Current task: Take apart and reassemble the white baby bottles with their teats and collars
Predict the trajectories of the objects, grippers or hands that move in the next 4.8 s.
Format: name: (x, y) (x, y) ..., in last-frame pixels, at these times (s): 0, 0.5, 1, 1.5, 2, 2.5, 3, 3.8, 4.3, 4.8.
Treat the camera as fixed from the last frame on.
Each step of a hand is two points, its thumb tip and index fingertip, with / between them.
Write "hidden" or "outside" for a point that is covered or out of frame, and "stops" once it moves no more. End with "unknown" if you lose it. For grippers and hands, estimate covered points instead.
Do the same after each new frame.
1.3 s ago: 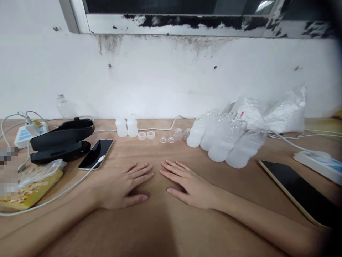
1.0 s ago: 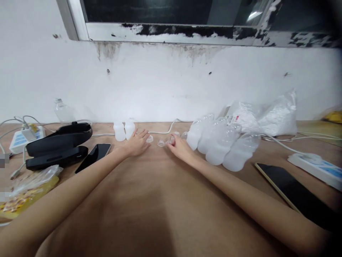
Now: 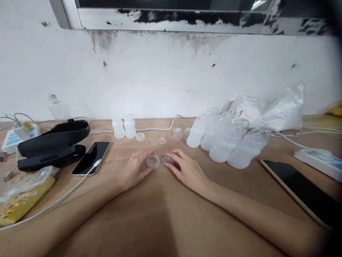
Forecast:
white bottle collar: (153, 161) (151, 156) (154, 161) (159, 167) (161, 171) (158, 167) (158, 167) (160, 167) (159, 167) (160, 170)
clear silicone teat: (167, 161) (170, 151) (156, 159) (159, 166) (160, 167) (158, 163) (158, 164) (159, 167) (159, 168) (160, 171)
left hand: (154, 165)/(155, 151) (152, 164)/(151, 151) (156, 169)/(158, 154) (159, 171)/(160, 157) (159, 165)/(159, 169) (158, 169)/(154, 165) (157, 164)/(156, 164) (157, 169)/(157, 163) (155, 165)/(159, 162) (157, 168)/(161, 164)
right hand: (169, 163)/(165, 157) (170, 155)/(171, 144) (166, 168)/(151, 161) (160, 161)/(158, 161) (161, 164)/(162, 166) (161, 171)/(162, 166) (159, 165)/(160, 162) (159, 169)/(160, 162) (161, 167)/(162, 164) (162, 168)/(162, 165)

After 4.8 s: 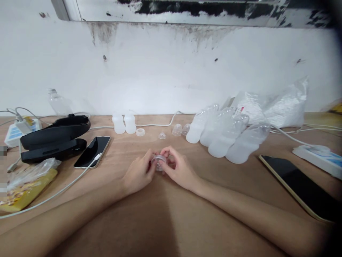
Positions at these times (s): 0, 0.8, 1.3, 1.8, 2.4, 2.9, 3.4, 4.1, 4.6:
white bottle collar: (159, 162) (156, 161) (156, 162) (172, 148) (170, 151) (169, 158) stops
clear silicone teat: (159, 164) (158, 157) (159, 156) (176, 145) (174, 151) (175, 158) stops
white baby bottle: (130, 123) (130, 123) (130, 122) (148, 153) (146, 154) (148, 163) (151, 160) stops
left hand: (156, 162)/(160, 158) (153, 164)/(157, 147) (133, 121)/(130, 111) (152, 158)/(150, 142) (146, 159)/(148, 151) (147, 164)/(150, 157) (150, 171)/(150, 148) (141, 153)/(142, 138) (147, 169)/(146, 144)
right hand: (161, 162)/(161, 158) (158, 163)/(158, 149) (158, 164)/(157, 151) (177, 147)/(172, 146) (175, 154)/(170, 146) (171, 167)/(167, 150) stops

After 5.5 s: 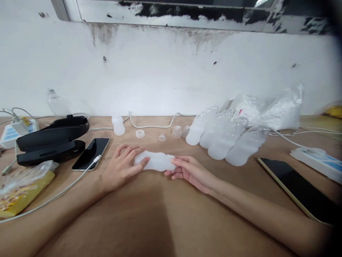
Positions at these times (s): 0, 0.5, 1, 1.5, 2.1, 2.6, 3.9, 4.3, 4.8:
white bottle collar: (170, 163) (164, 148) (167, 152) (150, 132) (155, 141) (165, 156) (182, 149) (211, 130) (209, 128)
clear silicone teat: (174, 152) (171, 147) (174, 152) (155, 127) (162, 138) (173, 154) (192, 145) (199, 137) (207, 129)
white baby bottle: (152, 161) (145, 150) (149, 154) (134, 143) (137, 149) (145, 160) (161, 160) (204, 144) (203, 140)
clear bottle cap: (186, 131) (181, 133) (177, 133) (173, 135) (175, 148) (176, 154) (194, 145) (215, 123) (214, 117)
left hand: (139, 162)/(148, 159) (141, 159)/(137, 146) (144, 163)/(142, 149) (130, 146)/(132, 138) (133, 149)/(136, 143) (142, 162)/(145, 153) (147, 156)/(150, 152) (151, 160)/(151, 158) (152, 162)/(151, 158)
right hand: (169, 160)/(164, 162) (172, 132)/(170, 123) (163, 128)/(164, 125) (177, 139)/(175, 128) (180, 151)/(176, 142) (176, 163)/(171, 144) (188, 155)/(181, 138) (205, 129)/(210, 122) (207, 125)/(212, 118)

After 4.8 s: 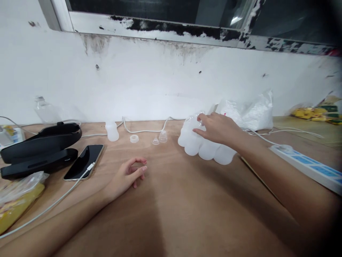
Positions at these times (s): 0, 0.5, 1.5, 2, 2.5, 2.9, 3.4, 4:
clear silicone teat: (196, 133) (201, 126) stops
white bottle collar: (134, 138) (134, 138) (134, 138) (135, 139) (142, 161) (146, 162) (149, 164) (151, 164)
clear silicone teat: (156, 141) (156, 141) (156, 141) (156, 142) (156, 149) (162, 160) (161, 157) (151, 164)
left hand: (147, 166)/(146, 163) (149, 198)/(154, 168) (146, 212)/(154, 174) (137, 142)/(137, 137) (144, 163)/(144, 154) (148, 170)/(146, 157) (150, 174)/(150, 159) (151, 173)/(151, 157)
right hand: (196, 129)/(200, 122) (164, 184)/(156, 159) (161, 204)/(152, 176) (154, 142)/(156, 141) (159, 150)/(156, 147) (163, 164)/(161, 156) (165, 161)/(161, 156) (160, 166)/(155, 156)

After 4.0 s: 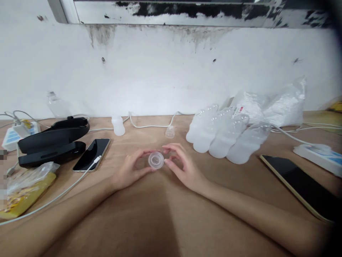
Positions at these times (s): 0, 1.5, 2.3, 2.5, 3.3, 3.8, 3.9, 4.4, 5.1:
white bottle collar: (156, 160) (160, 168) (162, 171) (161, 171) (161, 167) (161, 169) (161, 165) (167, 153) (171, 152)
clear silicone teat: (156, 160) (160, 164) (161, 169) (161, 170) (161, 168) (161, 169) (161, 164) (165, 147) (174, 145)
white baby bottle: (118, 125) (118, 125) (118, 125) (118, 125) (118, 125) (118, 125) (118, 125) (119, 125) (143, 157)
left hand: (156, 169)/(157, 152) (156, 171)/(156, 169) (160, 166)/(159, 168) (158, 170)/(158, 172) (158, 168)/(159, 164) (157, 170)/(157, 166) (159, 171)/(158, 159) (126, 126)/(119, 119) (145, 161)/(146, 150)
right hand: (166, 162)/(160, 151) (165, 170)/(163, 168) (164, 168)/(163, 167) (165, 172)/(162, 170) (163, 169)/(161, 161) (162, 166)/(156, 161) (164, 161)/(157, 156) (171, 150)/(171, 146) (176, 154)/(171, 143)

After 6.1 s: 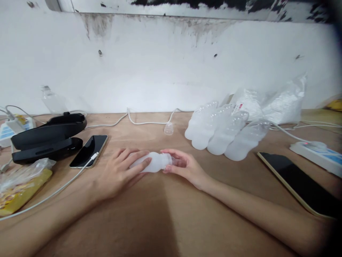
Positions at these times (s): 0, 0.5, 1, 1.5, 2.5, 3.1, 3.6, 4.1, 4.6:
white bottle collar: (167, 162) (169, 161) (170, 159) (170, 159) (171, 160) (172, 167) (154, 138) (155, 145) (156, 145)
clear silicone teat: (174, 161) (177, 161) (178, 159) (178, 159) (179, 160) (168, 145) (160, 134) (162, 144) (163, 145)
white baby bottle: (148, 163) (146, 162) (147, 159) (148, 160) (149, 161) (149, 171) (133, 145) (134, 149) (136, 149)
clear bottle cap: (169, 128) (169, 128) (169, 128) (169, 128) (169, 128) (169, 128) (164, 127) (177, 149) (177, 148)
left hand: (143, 170)/(152, 160) (139, 156)/(141, 145) (139, 160)/(140, 142) (138, 171)/(142, 148) (139, 172)/(144, 152) (138, 167)/(151, 160) (136, 152)/(132, 141) (129, 146)/(132, 154) (132, 147)/(134, 153)
right hand: (165, 168)/(161, 153) (167, 166)/(163, 153) (167, 163)/(165, 151) (168, 164)/(165, 152) (167, 167)/(164, 152) (166, 154)/(163, 167) (161, 130)/(161, 124) (184, 141)/(176, 143) (184, 143)/(177, 144)

